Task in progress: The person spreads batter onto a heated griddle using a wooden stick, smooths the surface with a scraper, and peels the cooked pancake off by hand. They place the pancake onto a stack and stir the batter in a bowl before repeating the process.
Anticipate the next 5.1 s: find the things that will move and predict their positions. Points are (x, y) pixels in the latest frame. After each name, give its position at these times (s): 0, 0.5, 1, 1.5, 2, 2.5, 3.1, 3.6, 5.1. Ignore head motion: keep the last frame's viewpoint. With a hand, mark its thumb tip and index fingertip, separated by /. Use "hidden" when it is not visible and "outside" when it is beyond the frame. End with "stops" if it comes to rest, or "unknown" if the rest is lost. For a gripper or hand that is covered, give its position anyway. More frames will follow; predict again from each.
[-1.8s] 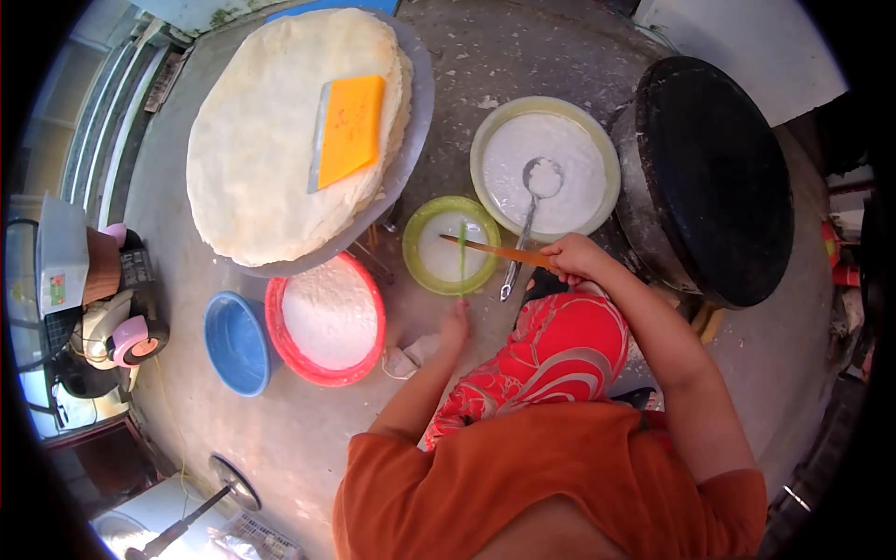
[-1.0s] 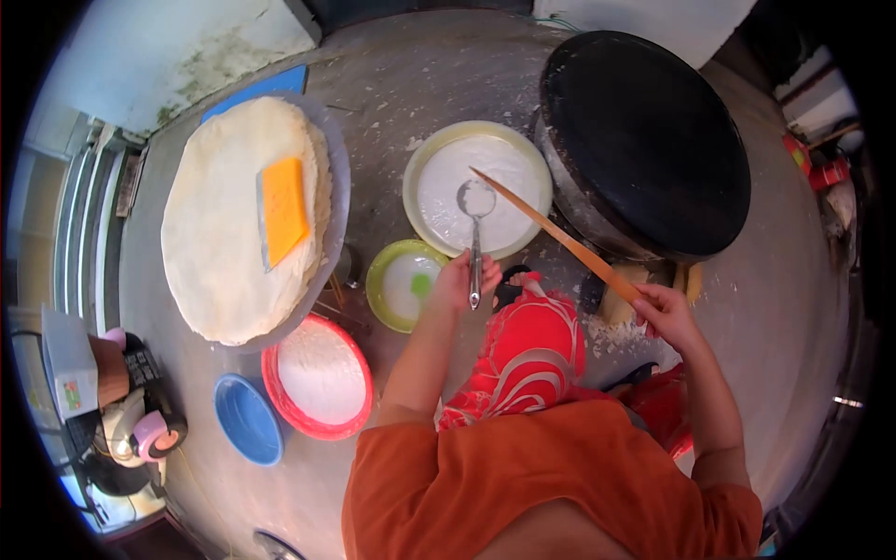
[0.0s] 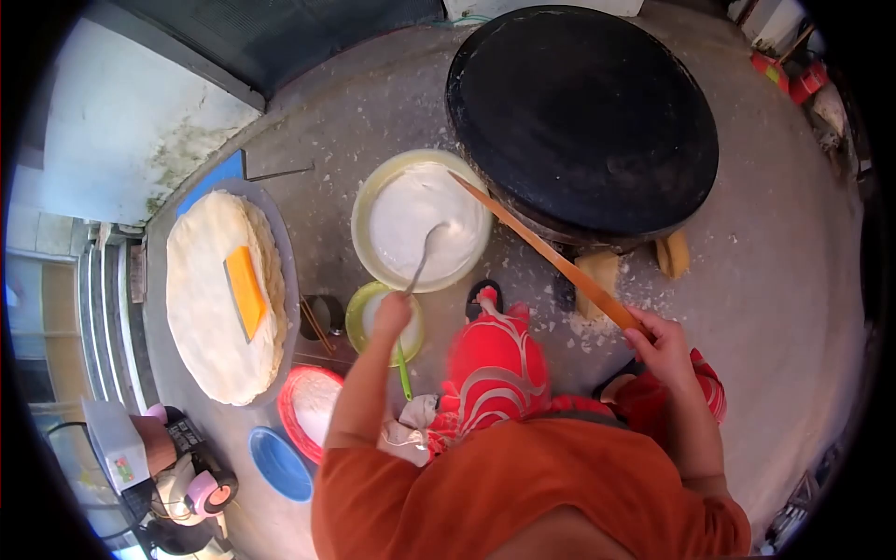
metal ladle: (423, 262) (387, 250) (392, 249) (419, 267) (434, 253) (433, 265) (426, 267) (411, 257) (430, 259)
left hand: (404, 298)/(405, 298) (375, 281)/(373, 282) (383, 289)/(381, 287) (399, 306)/(401, 306) (424, 286)/(422, 289) (421, 284)/(433, 286) (411, 304)/(409, 306) (408, 285)/(418, 288) (419, 296)/(416, 295)

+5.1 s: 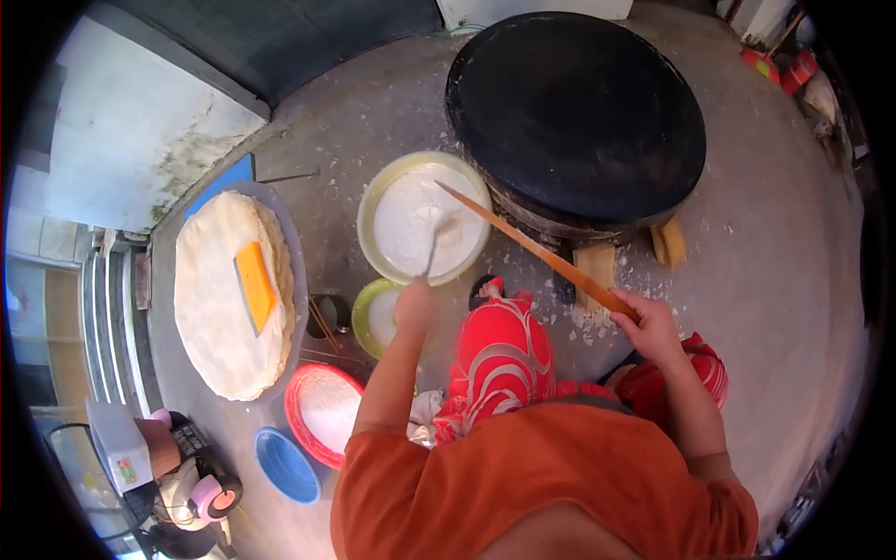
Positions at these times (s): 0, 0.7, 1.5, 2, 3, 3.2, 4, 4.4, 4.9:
long wooden spreading stick: (538, 249) (545, 229) (542, 220) (541, 231) (539, 221) (546, 224) (553, 194) (570, 143) (534, 123)
metal ladle: (433, 252) (436, 263) (425, 261) (395, 260) (367, 258) (387, 250) (356, 226) (436, 116) (474, 125)
left hand: (423, 288)/(420, 288) (424, 285)/(438, 286) (418, 294)/(411, 289) (398, 299)/(397, 300) (353, 306)/(376, 292) (375, 287)/(398, 273) (342, 261)/(365, 248) (434, 135)/(445, 139) (491, 155)/(489, 144)
right hand: (617, 316)/(617, 294) (619, 308)/(619, 299) (626, 300)/(619, 294) (624, 305)/(618, 298) (626, 304)/(620, 294) (629, 302)/(622, 296) (624, 292)/(622, 282) (633, 227)/(634, 195) (600, 182)/(588, 155)

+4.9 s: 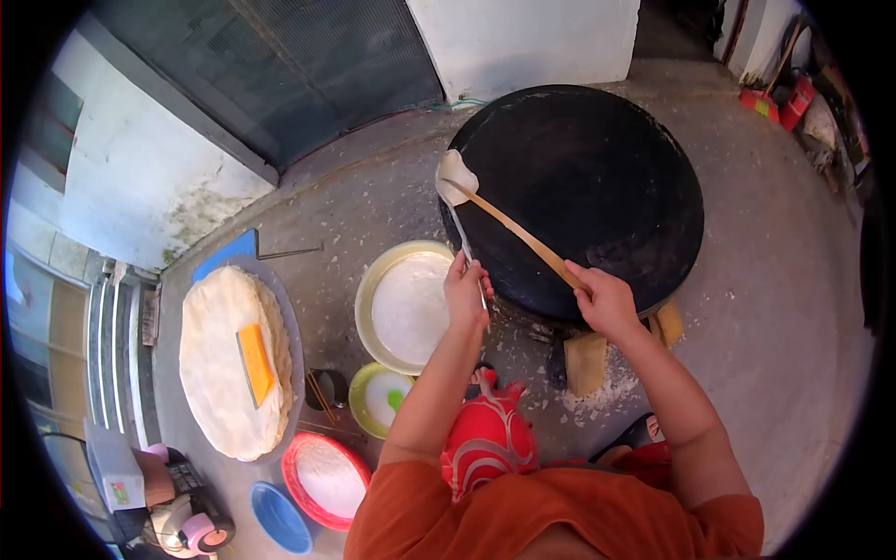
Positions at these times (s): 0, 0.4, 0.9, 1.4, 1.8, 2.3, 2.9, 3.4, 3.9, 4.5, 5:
long wooden spreading stick: (518, 232) (535, 233) (519, 220) (514, 194) (499, 207) (537, 155) (550, 131) (557, 156) (592, 144) (571, 160) (629, 132)
metal ladle: (461, 231) (459, 216) (427, 145) (405, 268) (422, 330) stops
left hand: (477, 262)/(475, 249) (468, 241)/(466, 230) (421, 171)/(448, 150) (401, 306)/(419, 285) (419, 361)/(431, 346) stops
right hand: (583, 291)/(572, 264) (596, 282)/(585, 256) (587, 267)/(569, 243) (569, 247)/(557, 217) (563, 250)/(550, 227) (575, 198)/(567, 178) (591, 182)/(585, 160) (581, 205)/(580, 181) (616, 202)/(617, 174) (594, 233)/(596, 195) (639, 189)/(646, 171)

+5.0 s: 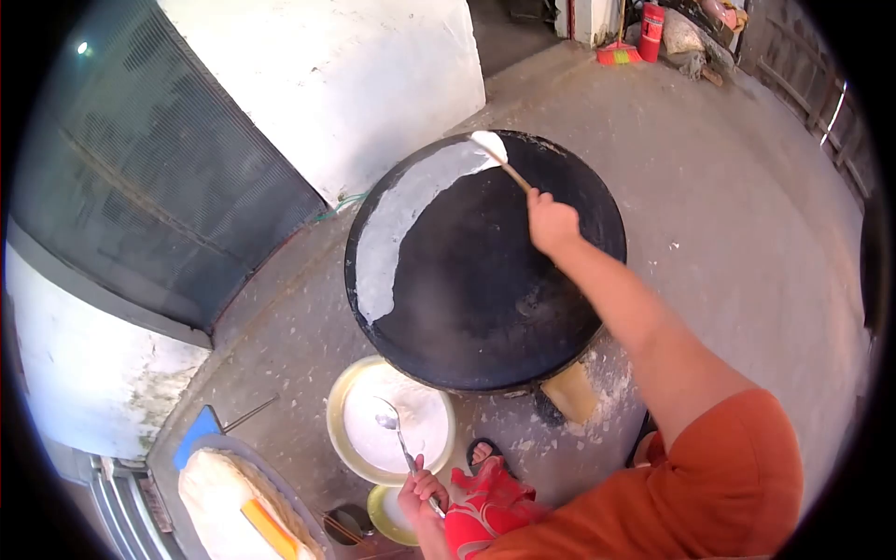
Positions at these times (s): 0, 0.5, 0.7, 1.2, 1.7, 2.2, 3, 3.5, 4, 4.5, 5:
long wooden spreading stick: (505, 167) (570, 163) (546, 177) (529, 190) (508, 211) (511, 213) (475, 283) (469, 297) (478, 344) (463, 376) (437, 387)
metal ladle: (403, 448) (381, 462) (367, 476) (403, 469) (397, 471) (394, 472) (398, 478) (394, 481) (392, 493) (385, 503) (378, 505)
left hand: (413, 472)/(420, 458) (393, 485)/(399, 471) (380, 501)/(386, 486) (416, 499)/(426, 480) (409, 501)/(422, 485) (408, 504)/(419, 486) (411, 508)/(424, 490) (409, 510)/(421, 492) (403, 516)/(415, 500) (397, 525)/(408, 509) (394, 529)/(405, 512)
right hand: (540, 217)/(539, 195) (598, 195)/(590, 180) (585, 200)/(571, 191) (562, 212)/(553, 208) (559, 232)/(547, 228) (560, 245)/(551, 238) (532, 293)/(520, 285) (524, 312)/(514, 304) (542, 358)/(530, 349) (508, 425)/(507, 398) (466, 447)/(459, 411)

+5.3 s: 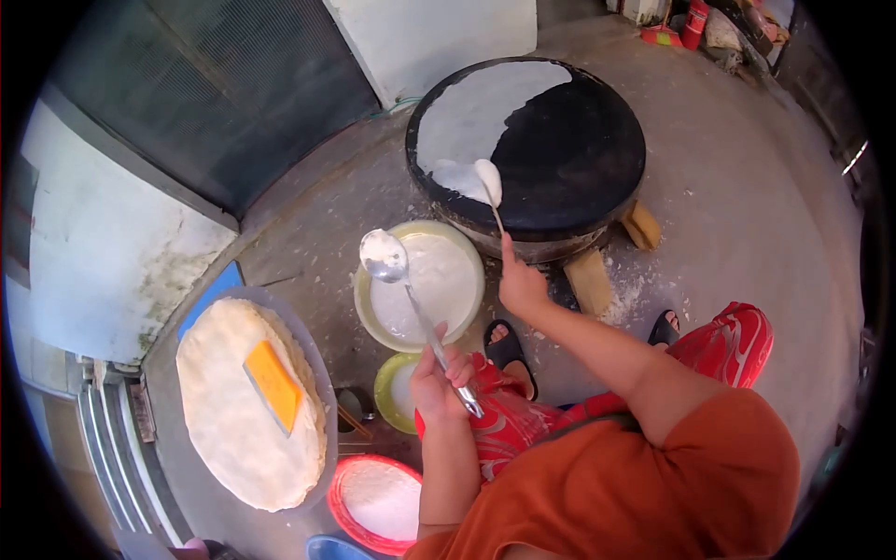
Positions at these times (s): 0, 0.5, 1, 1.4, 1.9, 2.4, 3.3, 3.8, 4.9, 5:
long wooden spreading stick: (496, 213) (511, 232) (544, 226) (570, 200) (612, 184) (634, 170) (625, 115) (601, 112) (588, 107) (576, 112)
metal ladle: (419, 315) (419, 313) (434, 308) (443, 307) (454, 296) (468, 283) (484, 253) (487, 245) (477, 252) (476, 254)
left hand: (426, 344)/(441, 325) (427, 346)/(442, 325) (435, 339)/(452, 320) (442, 334)/(460, 314) (455, 322)/(472, 305) (469, 312)/(484, 294) (487, 280)/(500, 264) (488, 273)/(503, 256) (481, 286)/(495, 267) (479, 288)/(494, 269)
right hand: (509, 275)/(512, 235) (528, 297)/(530, 254) (560, 287)/(556, 249) (606, 274)/(602, 235) (642, 246)/(635, 220) (654, 219)/(650, 199) (661, 149)/(649, 131) (651, 135)/(635, 120) (608, 125)/(601, 122) (608, 130)/(599, 126)

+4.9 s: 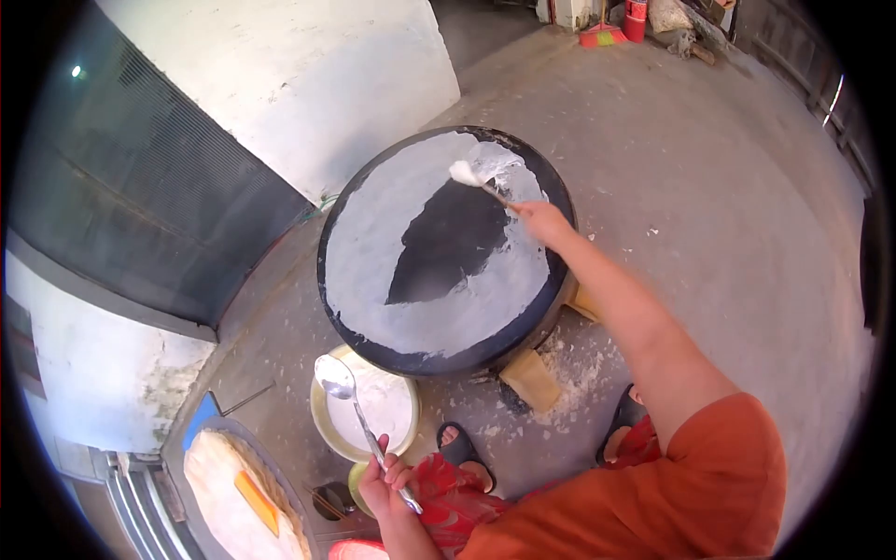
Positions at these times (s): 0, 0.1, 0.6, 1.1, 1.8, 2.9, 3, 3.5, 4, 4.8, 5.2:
long wooden spreading stick: (496, 195) (476, 211) (467, 219) (454, 256) (456, 269) (482, 244) (491, 252) (501, 268) (549, 239) (554, 268) (555, 292)
metal ladle: (364, 426) (363, 427) (359, 441) (356, 447) (357, 451) (360, 450) (360, 450) (361, 448) (363, 447) (374, 443) (379, 443)
left hand: (370, 456)/(382, 437) (369, 457)/(381, 439) (364, 467)/(374, 451) (360, 470)/(370, 455) (362, 473)/(374, 458) (364, 473)/(376, 458) (365, 472)/(376, 457) (365, 470)/(377, 454) (367, 469)/(379, 454) (376, 465)/(389, 450) (380, 467)/(395, 454)
right hand: (523, 212)/(515, 207) (519, 224)/(509, 220) (501, 239)/(495, 233) (497, 268)/(490, 260) (516, 303)/(498, 281) (533, 294)/(525, 276) (536, 305)/(527, 284) (543, 320)/(535, 299) (573, 276)/(570, 259) (583, 288)/(573, 277) (571, 320)/(560, 309)

